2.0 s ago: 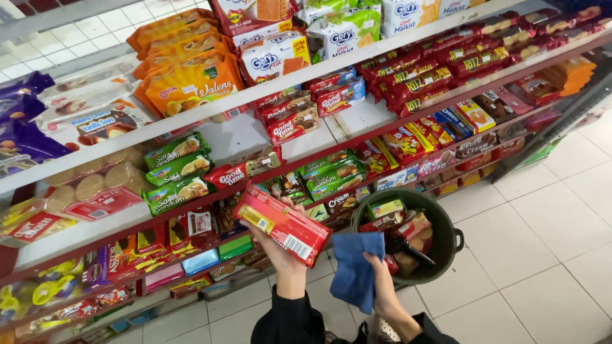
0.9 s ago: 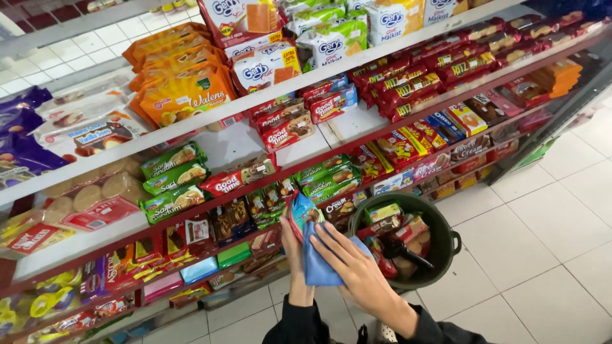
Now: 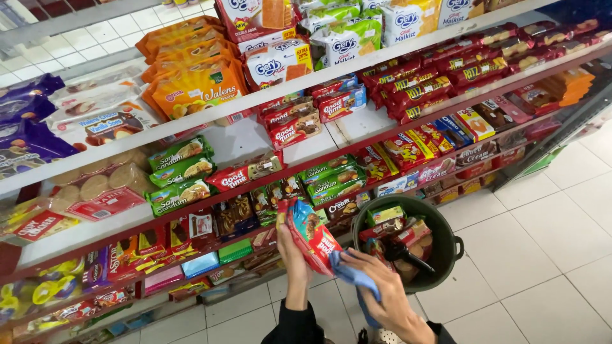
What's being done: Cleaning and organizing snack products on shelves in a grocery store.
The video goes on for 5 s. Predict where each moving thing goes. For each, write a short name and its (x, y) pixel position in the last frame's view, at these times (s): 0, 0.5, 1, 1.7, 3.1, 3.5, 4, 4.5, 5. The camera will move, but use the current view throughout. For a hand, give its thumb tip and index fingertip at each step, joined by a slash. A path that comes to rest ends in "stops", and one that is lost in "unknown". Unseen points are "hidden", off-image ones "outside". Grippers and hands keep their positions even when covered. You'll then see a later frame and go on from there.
red and rainbow Good Time cookie pack: (311, 237) (306, 232) (318, 243) (311, 238) (280, 272) (307, 262) (341, 262) (369, 250) (362, 239)
blue cloth: (356, 277) (339, 272) (379, 264) (370, 268) (437, 299) (448, 251) (451, 234) (453, 244) (453, 244)
black barcode scanner: (408, 256) (408, 256) (408, 256) (408, 256) (408, 256) (408, 256) (408, 256) (395, 255) (405, 250)
left hand: (279, 225)/(284, 206) (276, 227)/(293, 209) (289, 235)/(310, 216) (280, 233)/(297, 217) (257, 258)/(265, 255) (289, 248)/(294, 244) (320, 254)/(327, 251) (343, 243)/(352, 236) (338, 234)/(343, 221)
right hand: (360, 287)/(341, 259) (346, 290)/(328, 253) (371, 258)/(360, 252) (374, 258)/(360, 249) (450, 304)/(446, 306) (456, 261)/(456, 261) (444, 253)/(460, 248) (391, 267)/(401, 264) (408, 253)/(406, 265)

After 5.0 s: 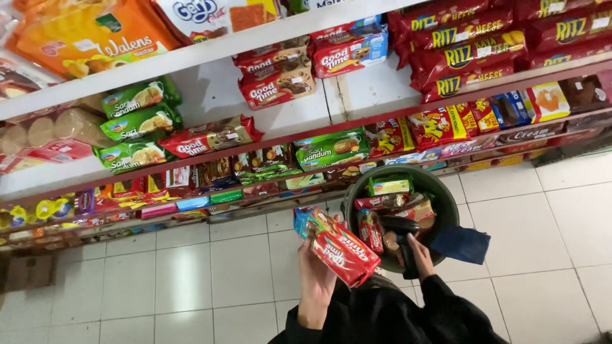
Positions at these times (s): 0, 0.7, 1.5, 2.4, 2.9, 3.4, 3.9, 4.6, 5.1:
red and rainbow Good Time cookie pack: (337, 247) (357, 225) (308, 211) (323, 223) (319, 222) (318, 222) (305, 244) (312, 257) (313, 232)
black barcode scanner: (403, 237) (423, 257) (370, 275) (333, 286) (343, 298) (348, 294) (394, 240) (376, 228) (385, 247)
left hand: (308, 238)/(322, 215) (330, 225)/(324, 206) (290, 207)/(321, 189) (328, 204)/(335, 202) (323, 202)/(333, 202) (323, 202)/(331, 204) (309, 223)/(307, 219) (308, 245)/(299, 241) (309, 227)/(316, 226)
right hand: (408, 237)/(401, 247) (398, 270)/(397, 244) (368, 299)/(365, 276) (352, 303)/(358, 266) (365, 313)/(362, 280) (367, 308)/(365, 276) (386, 249)/(397, 243) (377, 243)/(384, 224) (337, 260)/(346, 222)

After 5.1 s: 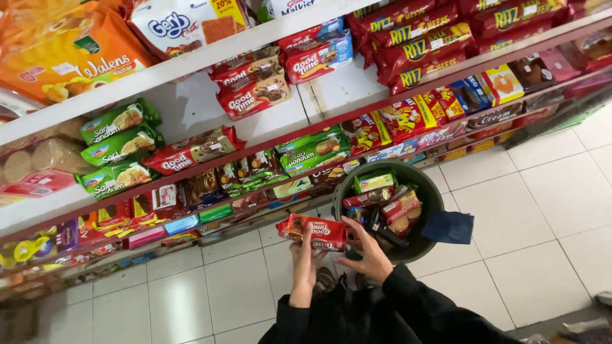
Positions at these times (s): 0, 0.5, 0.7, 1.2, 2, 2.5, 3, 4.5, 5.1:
red and rainbow Good Time cookie pack: (314, 232) (337, 211) (337, 217) (350, 228) (333, 87) (331, 83) (327, 81) (326, 71) (327, 76)
left hand: (309, 228)/(316, 227) (344, 229)/(329, 214) (338, 237)/(321, 215) (341, 248)/(334, 219) (305, 109)/(313, 87) (307, 106)/(313, 85) (310, 101)/(308, 82) (293, 89)/(297, 63) (346, 165)/(343, 151)
right hand: (341, 256)/(344, 218) (350, 242)/(355, 221) (368, 239)/(385, 203) (374, 235)/(356, 209) (353, 93)/(359, 68) (352, 92)/(355, 65) (353, 88)/(355, 55) (347, 75)/(348, 41) (492, 191)/(523, 173)

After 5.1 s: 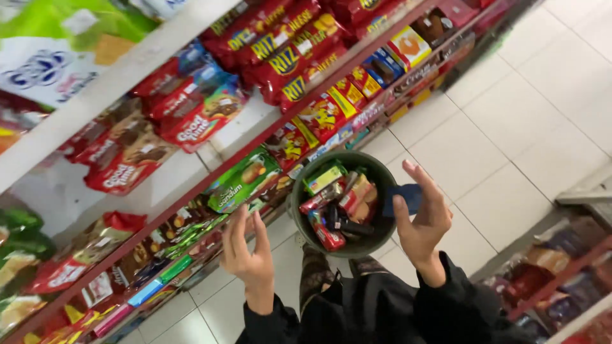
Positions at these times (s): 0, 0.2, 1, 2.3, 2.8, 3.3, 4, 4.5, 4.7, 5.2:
red and rainbow Good Time cookie pack: (325, 231) (325, 231) (332, 244) (301, 234) (264, 242) (274, 241) (276, 265) (269, 282) (262, 258) (224, 182)
left hand: (256, 215)/(244, 207) (295, 249)/(289, 241) (326, 250)/(309, 248) (289, 249)/(283, 229) (232, 255)/(240, 240) (244, 259)/(246, 244) (219, 297)/(225, 291) (237, 288)/(235, 284) (228, 277)/(226, 273) (213, 218)/(185, 210)
right hand: (393, 193)/(412, 170) (390, 234)/(396, 214) (349, 261)/(357, 260) (339, 209)/(329, 202) (300, 229)/(298, 222) (304, 226)/(303, 218) (322, 217)/(319, 215) (295, 284)/(268, 236) (296, 257)/(275, 226) (266, 168)/(225, 150)

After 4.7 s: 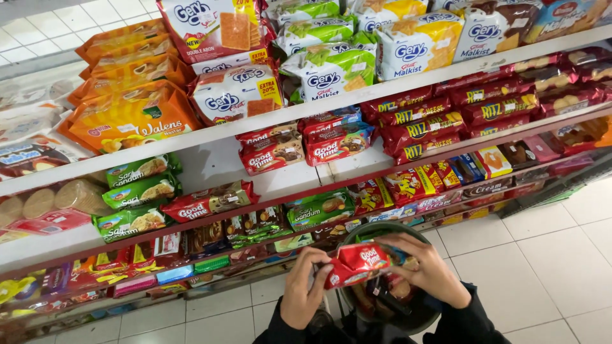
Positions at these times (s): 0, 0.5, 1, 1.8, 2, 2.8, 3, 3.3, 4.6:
blue cloth: (469, 290) (469, 290) (469, 290) (469, 290) (469, 290) (469, 290) (469, 290) (469, 290) (440, 293)
red and rainbow Good Time cookie pack: (361, 263) (363, 191) (354, 174) (349, 170) (339, 158) stops
left hand: (330, 264)/(325, 261) (332, 215)/(323, 197) (326, 193)/(320, 172) (330, 176)/(321, 156) (329, 182)/(319, 166) (348, 293)/(341, 294) (369, 282)/(365, 281) (379, 286)/(378, 278) (346, 262)/(363, 261)
right hand: (386, 276)/(377, 243) (398, 195)/(388, 168) (378, 179)/(374, 159) (369, 167)/(365, 145) (396, 177)/(401, 150) (396, 320)/(397, 324) (390, 286)/(403, 296) (386, 271)/(407, 285) (440, 295)/(460, 300)

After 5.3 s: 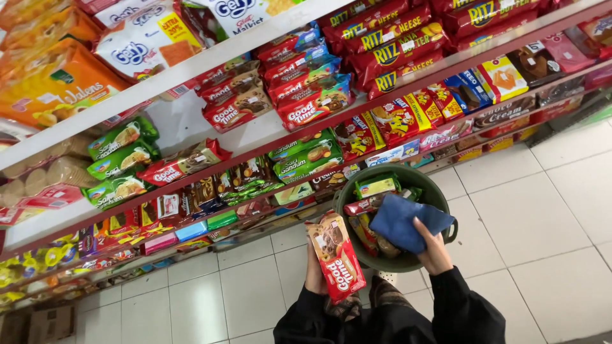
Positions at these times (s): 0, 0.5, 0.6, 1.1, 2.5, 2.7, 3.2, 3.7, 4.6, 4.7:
blue cloth: (409, 223) (314, 260) (298, 272) (322, 309) (275, 307) (287, 315) (345, 312) (183, 324) (157, 325) outside
red and brown Good Time cookie pack: (336, 257) (329, 275) (321, 277) (304, 255) (319, 282) (305, 278) (265, 284) (270, 290) (260, 269) (251, 263)
left hand: (308, 240)/(332, 229) (297, 247)/(315, 233) (289, 247)/(308, 229) (269, 246)/(292, 226) (300, 276)/(320, 251) (274, 283)/(297, 252) (229, 296)/(249, 262) (234, 273)/(264, 249) (226, 261)/(252, 241) (222, 263)/(248, 242)
right hand: (418, 223)/(417, 215) (339, 253)/(324, 215) (330, 271)/(308, 229) (346, 300)/(329, 266) (327, 306)/(311, 265) (332, 321)/(315, 296) (369, 292)/(359, 272) (278, 289)/(269, 248) (267, 287)/(254, 251) (259, 309)/(242, 271)

